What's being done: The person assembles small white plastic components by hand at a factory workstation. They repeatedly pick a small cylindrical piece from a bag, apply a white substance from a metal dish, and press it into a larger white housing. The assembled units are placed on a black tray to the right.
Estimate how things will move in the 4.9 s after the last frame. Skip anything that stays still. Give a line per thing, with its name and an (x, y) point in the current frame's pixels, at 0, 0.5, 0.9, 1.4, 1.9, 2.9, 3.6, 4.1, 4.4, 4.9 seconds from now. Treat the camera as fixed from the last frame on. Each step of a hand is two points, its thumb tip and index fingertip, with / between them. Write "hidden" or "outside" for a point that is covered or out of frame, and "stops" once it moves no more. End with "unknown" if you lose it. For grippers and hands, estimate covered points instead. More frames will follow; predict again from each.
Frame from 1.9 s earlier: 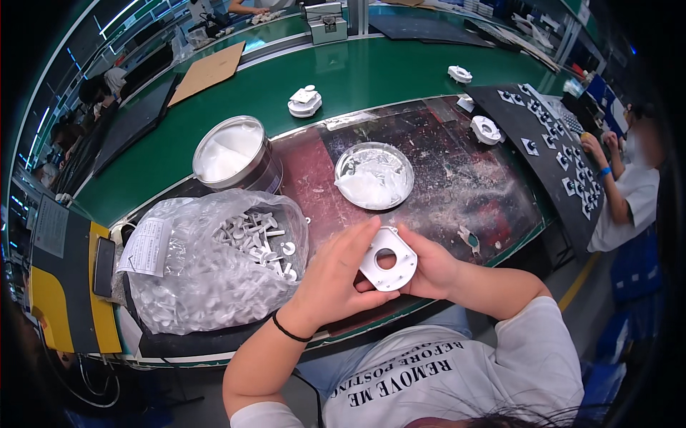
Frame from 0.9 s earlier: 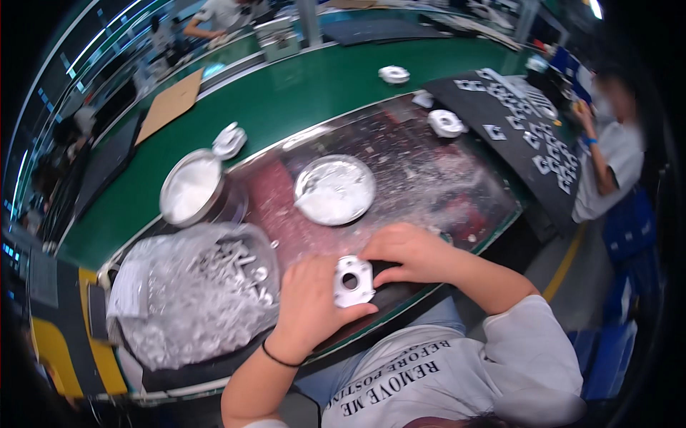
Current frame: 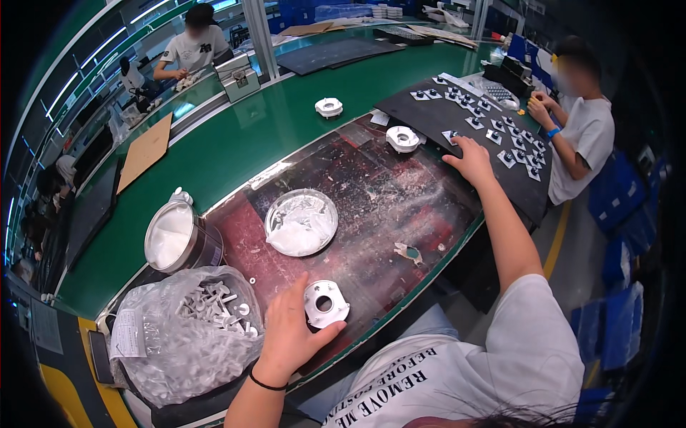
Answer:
white round plastic housing: (324, 304) (326, 303) (332, 303) (341, 312) (338, 304) (338, 302) (337, 302) (336, 302) (336, 300) (332, 297)
white square plate with holes: (451, 138) (417, 198) (353, 291) (332, 308) (328, 301) (333, 300) (334, 299) (329, 301) (332, 304) (333, 297)
left hand: (340, 325)/(303, 276) (346, 324)/(303, 276) (316, 313)/(294, 278) (344, 334)/(316, 281) (339, 328)/(312, 282) (345, 326)/(320, 281) (345, 328)/(320, 282) (346, 327)/(319, 282) (347, 327)/(323, 283) (340, 327)/(311, 279)
right hand: (447, 157)/(455, 141) (443, 166)/(440, 160) (354, 280)/(332, 260) (327, 310)/(311, 308) (331, 307)/(308, 293) (359, 305)/(337, 291) (361, 306)/(339, 295) (358, 306)/(337, 293) (367, 324)/(341, 313) (240, 204)/(229, 187)

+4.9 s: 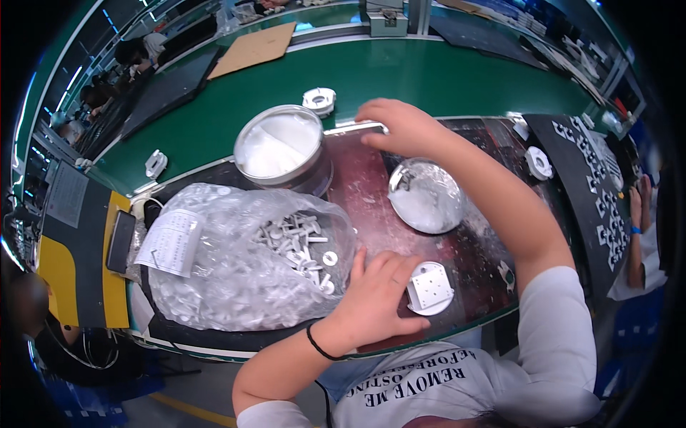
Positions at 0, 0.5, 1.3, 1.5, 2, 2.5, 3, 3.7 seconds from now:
white round plastic housing: (318, 102) (317, 100) (499, 157) stops
small white pin with disc head: hidden hidden (336, 261) (361, 264) (432, 270) (465, 200) (464, 197) (462, 187)
left hand: (418, 318)/(418, 259) (321, 238)/(313, 225) (338, 241)/(333, 235) (373, 252)/(367, 234) (426, 317)/(430, 265) (401, 299)/(415, 281) (403, 299)/(412, 285) (404, 302)/(414, 292)
right hand: (368, 144)/(360, 120) (324, 107)/(330, 103) (491, 182)/(495, 162) (454, 243)/(451, 230) (439, 295)/(434, 285) (472, 201)/(468, 191) (469, 202)/(464, 191) (470, 191)/(470, 184)

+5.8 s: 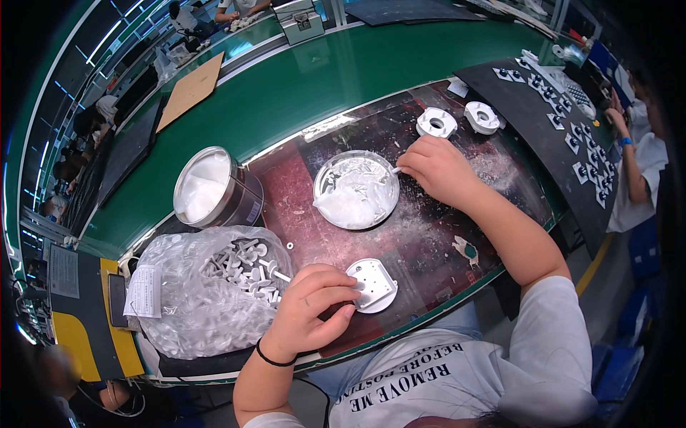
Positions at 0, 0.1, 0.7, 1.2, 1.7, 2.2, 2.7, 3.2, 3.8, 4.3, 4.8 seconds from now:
white round plastic housing: (371, 286) (371, 286) (371, 286) (370, 287) (369, 288) (369, 287) (362, 283) (328, 270) (300, 260) (290, 253) (286, 258)
white square plate with holes: (372, 285) (372, 285) (372, 285) (369, 287) (369, 287) (369, 287) (366, 282) (329, 269) (299, 256) (286, 243) (284, 247)
small white pin with disc head: hidden (397, 170) (395, 207) (354, 267) (350, 266) (349, 268) (344, 267) (287, 261) (262, 243) (255, 234) (256, 236)

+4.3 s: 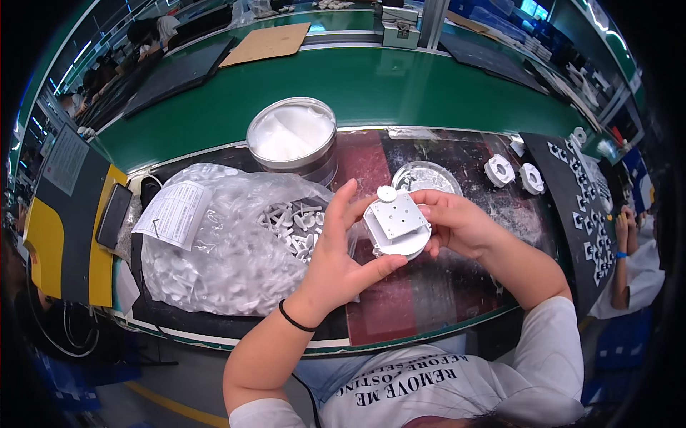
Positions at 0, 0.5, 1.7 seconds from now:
white round plastic housing: (398, 227) (397, 230) (404, 98)
white square plate with holes: (398, 216) (401, 219) (406, 90)
small white pin with disc head: (387, 195) (389, 197) (409, 83)
left hand: (399, 267)/(350, 181) (403, 272)/(355, 183) (395, 266)/(386, 206)
right hand: (418, 204)/(396, 206) (420, 205)/(399, 206) (483, 169)/(490, 149)

